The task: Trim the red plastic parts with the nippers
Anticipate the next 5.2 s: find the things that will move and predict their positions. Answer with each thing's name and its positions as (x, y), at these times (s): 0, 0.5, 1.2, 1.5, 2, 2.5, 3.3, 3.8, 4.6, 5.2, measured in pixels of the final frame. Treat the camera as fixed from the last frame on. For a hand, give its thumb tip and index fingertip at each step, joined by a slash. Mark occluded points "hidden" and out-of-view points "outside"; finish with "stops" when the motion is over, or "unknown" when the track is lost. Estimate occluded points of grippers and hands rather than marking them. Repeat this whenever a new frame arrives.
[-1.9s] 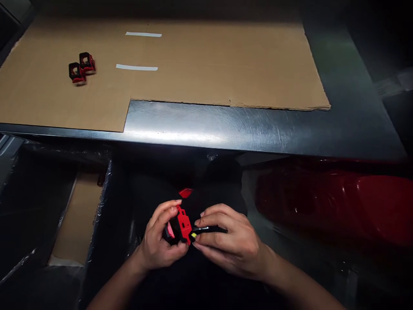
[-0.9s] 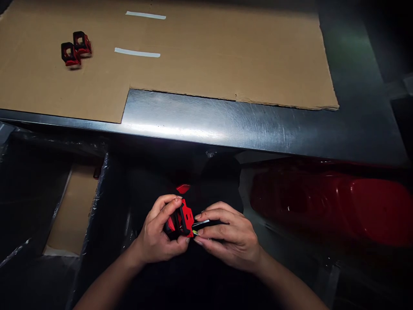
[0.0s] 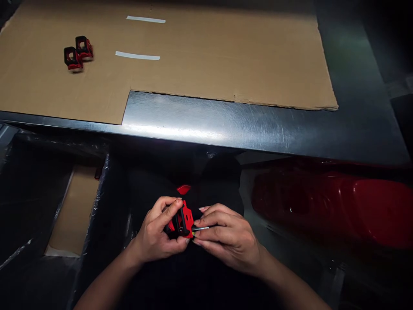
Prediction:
metal nail-clipper nippers: (200, 229) (196, 230) (209, 204) (206, 210) (197, 228) (199, 229) (197, 228) (195, 230) (222, 186) (258, 118)
red and black plastic watch case: (185, 220) (184, 219) (170, 219) (172, 219) (177, 221) (183, 220) (181, 221) (183, 220) (172, 216) (178, 217)
red and black plastic watch case: (172, 226) (169, 225) (157, 226) (158, 226) (163, 228) (169, 226) (168, 229) (168, 226) (160, 223) (165, 223)
left hand: (182, 229)/(184, 199) (182, 228)/(183, 201) (179, 236)/(161, 204) (181, 234)/(163, 203) (179, 233)/(170, 202) (182, 232)/(181, 199) (178, 229)/(180, 200) (180, 227)/(180, 199) (181, 233)/(163, 199) (187, 231)/(169, 201)
right hand: (196, 240)/(196, 238) (197, 238)/(194, 239) (213, 211)/(216, 212) (209, 217)/(212, 217) (198, 237)/(200, 237) (196, 238)/(198, 237) (193, 239)/(193, 236) (196, 236)/(194, 239) (224, 191)/(230, 192) (255, 124)/(262, 124)

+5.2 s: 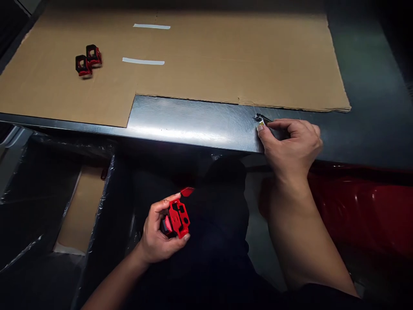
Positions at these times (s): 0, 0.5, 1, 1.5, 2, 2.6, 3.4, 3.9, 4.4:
red and black plastic watch case: (180, 219) (186, 222) (193, 222) (189, 230) (189, 227) (190, 214) (174, 212) (54, 164) (84, 171)
red and black plastic watch case: (167, 225) (173, 228) (179, 225) (174, 233) (173, 232) (163, 219) (151, 217) (72, 199) hidden
left hand: (189, 234)/(171, 203) (191, 235)/(177, 207) (198, 241)/(183, 199) (192, 242)/(180, 208) (193, 240)/(179, 206) (176, 221)/(173, 216) (162, 218)/(164, 211) (65, 181)/(66, 183) (92, 175)/(89, 176)
right hand: (260, 126)/(267, 127) (284, 147)/(286, 144) (185, 225)/(186, 222) (193, 242)/(186, 235) (193, 244)/(187, 233) (195, 220)/(193, 210) (185, 222)/(183, 207) (186, 199)/(185, 195) (188, 192)/(189, 191)

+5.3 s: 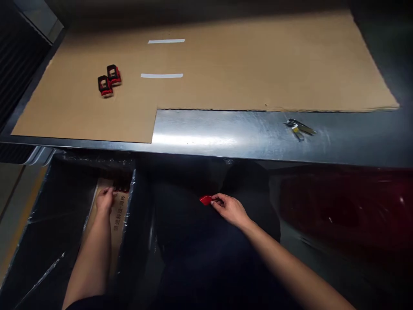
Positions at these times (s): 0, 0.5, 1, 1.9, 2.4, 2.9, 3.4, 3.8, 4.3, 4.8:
red and black plastic watch case: hidden (205, 212) (238, 227) (235, 238) (235, 244) (236, 246) (236, 249) (236, 247) (238, 246) (239, 245)
right hand: (213, 202)/(211, 200) (212, 231)/(210, 219) (240, 247)/(242, 232) (242, 267)/(241, 245) (249, 275)/(239, 252) (242, 256)/(241, 257) (244, 260)/(241, 265) (243, 257)/(240, 262) (243, 257)/(241, 262) (243, 253)/(240, 259)

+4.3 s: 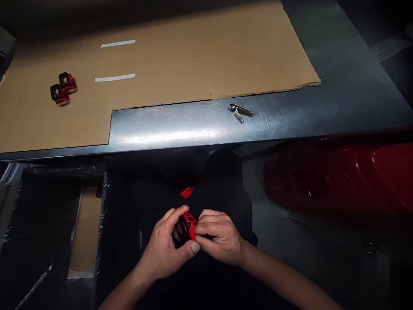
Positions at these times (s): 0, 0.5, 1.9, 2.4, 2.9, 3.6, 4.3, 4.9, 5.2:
red and black plastic watch case: (189, 226) (190, 225) (194, 225) (194, 222) (195, 227) (197, 236) (199, 232) (197, 227) (193, 227)
left hand: (198, 240)/(190, 207) (193, 241)/(185, 202) (191, 229)/(177, 220) (189, 227)/(175, 223) (190, 230)/(171, 219) (203, 249)/(177, 207) (202, 246)/(179, 205) (199, 239)/(180, 200) (199, 242)/(189, 203)
right hand: (191, 234)/(189, 239) (193, 231)/(189, 236) (188, 236)/(187, 206) (193, 233)/(192, 210) (198, 231)/(190, 217) (202, 229)/(190, 229) (204, 223)/(188, 223) (200, 217)/(185, 218) (198, 218)/(188, 218)

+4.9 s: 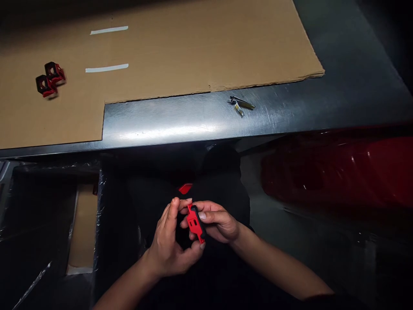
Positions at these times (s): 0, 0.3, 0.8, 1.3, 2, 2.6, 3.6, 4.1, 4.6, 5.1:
metal nail-clipper nippers: (240, 104) (240, 104) (240, 104) (240, 104) (240, 104) (215, 186) (200, 231) (203, 231) (196, 234) (195, 224)
red and black plastic watch case: (196, 224) (192, 225) (190, 221) (187, 217) (183, 215) (177, 226) (187, 225) (187, 225) (187, 225) (177, 222)
left hand: (198, 236)/(178, 198) (198, 238)/(187, 200) (199, 235)/(186, 200) (186, 228)/(189, 200) (187, 229)/(182, 202) (184, 243)/(169, 204) (189, 237)/(184, 204) (189, 238)/(184, 204) (190, 242)/(185, 203) (184, 242)/(172, 205)
right hand: (199, 215)/(183, 215) (197, 215)/(186, 215) (197, 221)/(187, 212) (188, 230)/(183, 219) (243, 137)/(248, 120) (224, 184)/(217, 174) (199, 246)/(196, 241) (199, 246)/(197, 240) (198, 245)/(195, 243) (200, 234)/(199, 232)

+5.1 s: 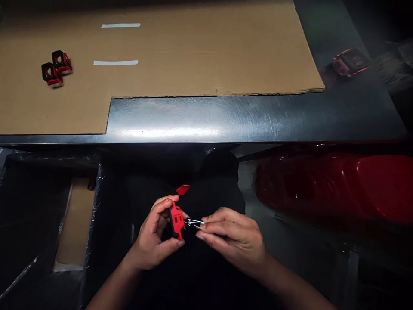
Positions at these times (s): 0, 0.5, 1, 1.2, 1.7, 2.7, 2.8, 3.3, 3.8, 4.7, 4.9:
metal nail-clipper nippers: (196, 224) (190, 229) (188, 228) (188, 231) (192, 234) (223, 158) (234, 135) (241, 101) stops
red and black plastic watch case: (177, 220) (167, 217) (168, 217) (174, 220) (180, 225) (167, 218) (167, 219) (171, 222) (183, 228) stops
left hand: (183, 241)/(173, 203) (174, 235)/(162, 201) (175, 237)/(161, 199) (178, 239)/(168, 201) (184, 249)/(175, 205) (176, 239)/(160, 204) (177, 239)/(160, 204) (180, 234)/(161, 211) (185, 233)/(180, 227) (185, 235)/(181, 229) (185, 236)/(179, 226)
right hand: (200, 234)/(199, 232) (194, 240)/(198, 238) (193, 240)/(197, 238) (191, 242)/(194, 239) (191, 245)/(196, 242) (225, 164)/(234, 166) (235, 140)/(243, 143) (236, 129)/(240, 124) (186, 222)/(183, 224) (187, 225)/(185, 229) (185, 224)/(183, 229)

